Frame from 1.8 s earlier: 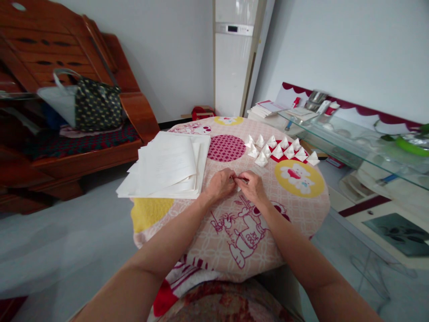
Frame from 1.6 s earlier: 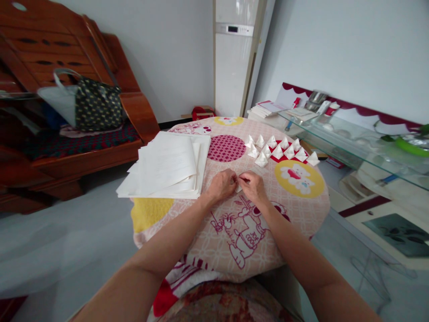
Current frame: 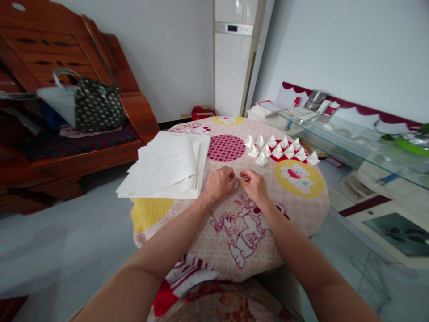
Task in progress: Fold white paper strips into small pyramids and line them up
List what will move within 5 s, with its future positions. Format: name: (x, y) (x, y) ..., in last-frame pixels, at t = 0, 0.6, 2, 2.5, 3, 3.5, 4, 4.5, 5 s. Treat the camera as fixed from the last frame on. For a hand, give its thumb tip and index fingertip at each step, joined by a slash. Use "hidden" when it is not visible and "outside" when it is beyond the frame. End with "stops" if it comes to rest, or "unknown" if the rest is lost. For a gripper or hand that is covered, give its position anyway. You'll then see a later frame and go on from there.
small folded white paper pyramid: (237, 182) (239, 181) (237, 181) (236, 182) (235, 183) (236, 181) (237, 173) stops
left hand: (230, 178)/(233, 179) (231, 178)/(233, 179) (230, 166)/(232, 171) (229, 166)/(230, 174) (232, 177)/(233, 175) (231, 177)/(233, 176) (232, 173)/(235, 170) stops
right hand: (239, 179)/(238, 177) (246, 180)/(240, 175) (252, 179)/(242, 174) (248, 183)/(239, 174) (244, 185)/(237, 184) (245, 183)/(243, 187) (247, 177)/(243, 178) (247, 177)/(245, 174) (245, 177)/(244, 172)

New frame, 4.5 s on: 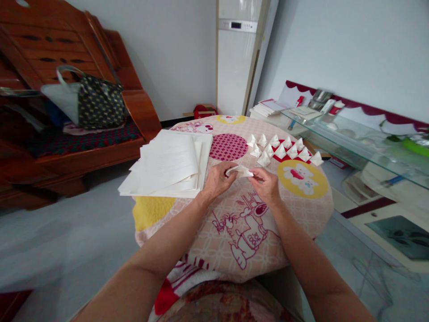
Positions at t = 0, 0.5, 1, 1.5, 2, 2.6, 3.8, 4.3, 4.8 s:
small folded white paper pyramid: (241, 171) (240, 171) (238, 172) (237, 175) (237, 174) (263, 161) (276, 158) stops
left hand: (235, 172)/(238, 168) (234, 171)/(237, 167) (234, 172)/(237, 170) (236, 174)/(237, 174) (234, 174)/(236, 170) (238, 172)/(236, 165) (234, 177)/(236, 173) (226, 172)/(227, 175) (200, 175)/(200, 160)
right hand: (249, 177)/(247, 173) (248, 177)/(246, 172) (248, 178)/(243, 178) (247, 180)/(244, 185) (249, 180)/(240, 171) (269, 168)/(265, 172) (279, 163)/(278, 160) (243, 181)/(240, 183) (244, 181)/(241, 185)

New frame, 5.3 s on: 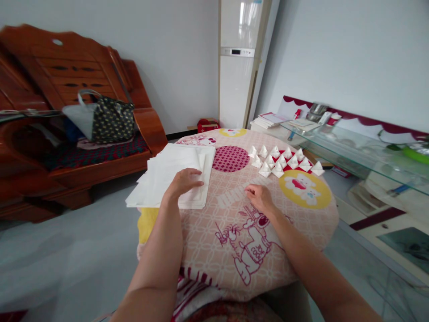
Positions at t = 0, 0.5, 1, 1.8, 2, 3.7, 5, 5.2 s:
white printed paper sheet: (175, 171) (174, 172) (176, 170) (206, 174) (221, 182) (238, 184) (234, 186) (235, 186)
left hand: (201, 182)/(201, 175) (201, 179)/(200, 176) (196, 173)/(195, 175) (217, 178)/(217, 180) (234, 186)/(234, 191) unknown
right hand: (247, 192)/(244, 195) (247, 192)/(244, 196) (247, 192)/(244, 195) (246, 191)/(243, 187) (245, 191)/(240, 179) (258, 188)/(259, 194) (253, 186)/(249, 183) (253, 186)/(249, 183)

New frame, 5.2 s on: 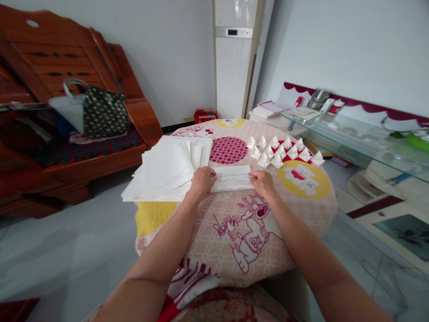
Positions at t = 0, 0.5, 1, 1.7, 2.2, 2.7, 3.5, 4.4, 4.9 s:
left hand: (214, 178)/(215, 176) (212, 177)/(214, 174) (212, 176)/(214, 173) (211, 176)/(213, 172) (211, 176)/(214, 173) (210, 175)/(216, 173) (231, 187)/(237, 179) stops
right hand: (252, 178)/(247, 175) (252, 178)/(248, 178) (252, 178)/(248, 175) (252, 178)/(248, 177) (252, 177)/(248, 178) (252, 177)/(248, 177) (254, 176)/(252, 178) (239, 190)/(237, 190) (262, 188)/(259, 188)

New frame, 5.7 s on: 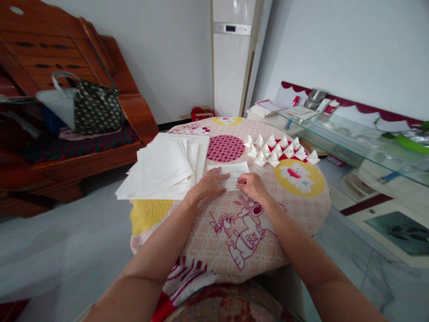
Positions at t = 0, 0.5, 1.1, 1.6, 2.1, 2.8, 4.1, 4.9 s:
white printed paper sheet: (229, 176) (228, 177) (229, 177) (235, 163) (233, 161) (233, 216) stops
left hand: (223, 189)/(228, 175) (209, 189)/(225, 177) (208, 169)/(217, 162) (201, 151)/(209, 152) (208, 156)/(205, 160) (233, 178)/(238, 174) (229, 188)/(231, 188) (236, 185)/(231, 188)
right hand: (238, 186)/(236, 185) (238, 186)/(236, 185) (249, 176)/(247, 172) (253, 170)/(255, 171) (252, 174)/(250, 172) (247, 167)/(240, 174) (236, 185)/(238, 188) (236, 186)/(239, 189)

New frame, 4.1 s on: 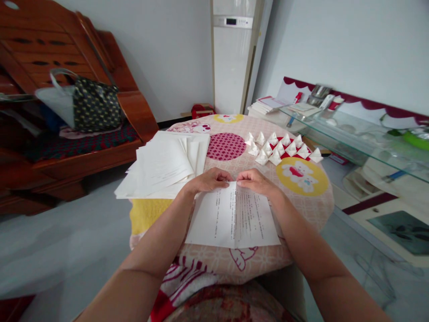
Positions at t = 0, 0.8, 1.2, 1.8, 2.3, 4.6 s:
white printed paper sheet: (234, 216) (234, 218) (236, 216) (237, 216) (237, 212) (241, 193)
left hand: (230, 188)/(231, 187) (236, 184)/(232, 188) (236, 182)/(232, 185) (238, 183)/(233, 184) (232, 182)/(232, 181) (233, 182)/(233, 170)
right hand: (237, 184)/(238, 187) (237, 185)/(239, 188) (238, 182)/(240, 186) (238, 182)/(240, 186) (251, 187)/(254, 187) unknown

